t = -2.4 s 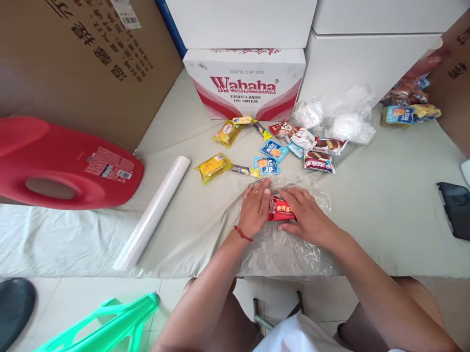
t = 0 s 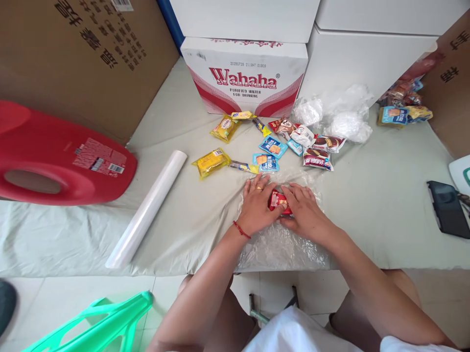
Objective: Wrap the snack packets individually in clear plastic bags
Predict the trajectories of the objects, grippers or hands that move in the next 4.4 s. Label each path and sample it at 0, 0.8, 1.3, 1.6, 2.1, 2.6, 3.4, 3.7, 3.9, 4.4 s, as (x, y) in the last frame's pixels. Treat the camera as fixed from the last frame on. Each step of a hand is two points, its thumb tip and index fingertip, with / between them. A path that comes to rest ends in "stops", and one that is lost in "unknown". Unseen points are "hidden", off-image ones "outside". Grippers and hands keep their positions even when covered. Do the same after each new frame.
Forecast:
red snack packet: (280, 202) (286, 204) (287, 202) (281, 200) (282, 201) (281, 203) (280, 192) (279, 192) (275, 191) (273, 196)
clear plastic bag: (283, 238) (289, 232) (292, 232) (290, 233) (281, 230) (280, 235) (289, 220) (287, 218) (281, 212) (269, 197)
left hand: (285, 205)/(279, 186) (282, 207)/(273, 181) (283, 206)/(272, 181) (279, 207)/(267, 180) (244, 205)/(264, 195) (258, 203)/(276, 204) (277, 206)/(287, 199) (276, 211)/(290, 203) (275, 211)/(286, 212) (262, 208)/(251, 183)
right hand: (280, 217)/(280, 188) (284, 188)/(285, 182) (285, 191)/(283, 192) (290, 212)/(277, 206) (289, 211)/(274, 213) (287, 211)/(273, 216) (310, 241)/(301, 228) (305, 223)/(297, 223) (288, 192)/(282, 195) (276, 186)/(275, 189)

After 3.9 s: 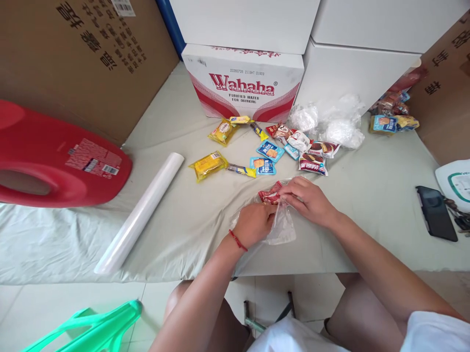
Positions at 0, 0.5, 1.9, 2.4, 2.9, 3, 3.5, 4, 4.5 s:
red snack packet: (272, 195) (269, 199) (275, 203) (264, 206) (262, 201) (260, 203) (268, 195) (272, 193) (264, 196)
clear plastic bag: (278, 215) (266, 200) (273, 203) (261, 206) (256, 209) (257, 208) (269, 196) (272, 195) (264, 197)
left hand: (271, 214)/(282, 215) (258, 211)/(248, 187) (270, 204)/(281, 196) (259, 204)/(258, 192) (247, 205)/(240, 211) (256, 199)/(243, 207) (268, 206)/(278, 196) (271, 216)/(282, 198) (262, 191)/(266, 191)
right hand: (284, 195)/(279, 198) (273, 189)/(271, 193) (293, 193)/(298, 196) (264, 199)/(257, 195) (256, 223)/(254, 199) (254, 225)/(254, 201) (287, 198)/(277, 197) (273, 191)/(269, 183) (268, 216)/(260, 220)

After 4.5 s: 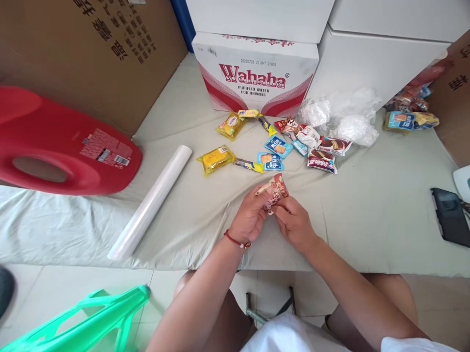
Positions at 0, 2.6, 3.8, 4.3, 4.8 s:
left hand: (271, 186)/(274, 186) (292, 210)/(293, 217) unknown
right hand: (276, 212)/(267, 216) (395, 118)/(400, 115) (395, 117)/(410, 99) (250, 266)/(248, 263) (250, 264)/(250, 254)

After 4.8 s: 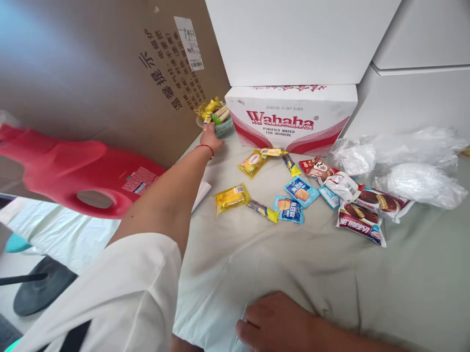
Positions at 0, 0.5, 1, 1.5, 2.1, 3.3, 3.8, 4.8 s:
clear round plastic tub: (209, 127) (198, 132) (289, 165) (192, 197) (351, 260) outside stops
bunch of assorted snack packets: (208, 119) (198, 123) (283, 164) (279, 176) stops
clear plastic bag: hidden hidden hidden hidden hidden hidden (379, 155) (328, 262)
right hand: outside/(246, 336) (243, 333)/(245, 323) (244, 322)/(245, 316) (247, 324)/(245, 320) outside/(375, 330) unknown

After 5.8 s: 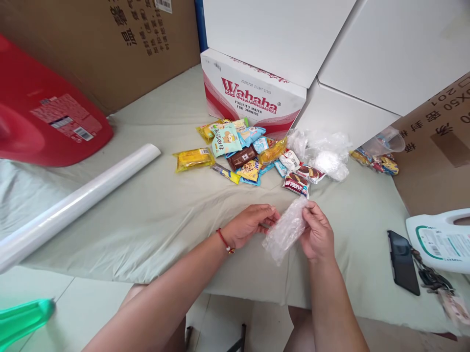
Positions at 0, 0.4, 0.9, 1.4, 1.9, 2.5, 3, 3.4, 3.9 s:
clear plastic bag: (285, 231) (276, 215) (277, 207) (278, 210) (272, 213) (267, 224) (281, 231) (285, 233) (270, 253)
left hand: (279, 208)/(277, 218) (281, 211)/(274, 215) (265, 195)/(261, 202) (266, 198)/(263, 210) (231, 185)/(234, 197) (225, 200)/(223, 208) (244, 202)/(241, 209) (250, 206)/(249, 213) (254, 243)/(249, 232)
right hand: (304, 208)/(303, 208) (300, 206)/(298, 203) (302, 204)/(302, 209) (300, 205)/(296, 209) (307, 206)/(306, 211) (309, 224)/(309, 225) (257, 250)/(260, 240) (262, 240)/(259, 241) (301, 222)/(299, 224)

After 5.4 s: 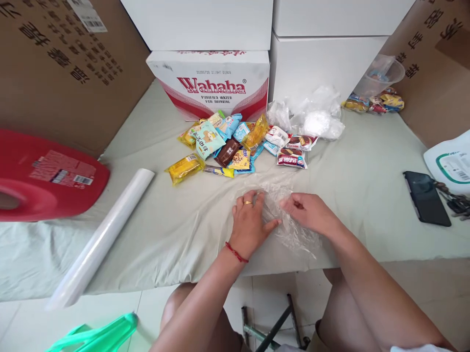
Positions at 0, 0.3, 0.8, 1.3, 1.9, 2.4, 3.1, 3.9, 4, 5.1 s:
clear plastic bag: (285, 221) (284, 212) (273, 214) (266, 222) (267, 221) (275, 219) (278, 219) (276, 224) (276, 227) (277, 231)
left hand: (277, 220)/(265, 194) (270, 228)/(262, 193) (241, 234)/(258, 208) (243, 242)/(254, 199) (239, 249)/(255, 204) (239, 233)/(258, 199) (235, 193)/(241, 193) (260, 193)/(255, 177) (258, 192)/(253, 176) (256, 199)/(247, 183)
right hand: (282, 204)/(294, 215) (290, 198)/(296, 201) (319, 183)/(323, 183) (284, 230)/(280, 195) (308, 221)/(294, 211) (270, 228)/(270, 233) (220, 271)/(216, 246) (277, 201)/(273, 186) (282, 199)/(279, 185) (224, 147)/(237, 137)

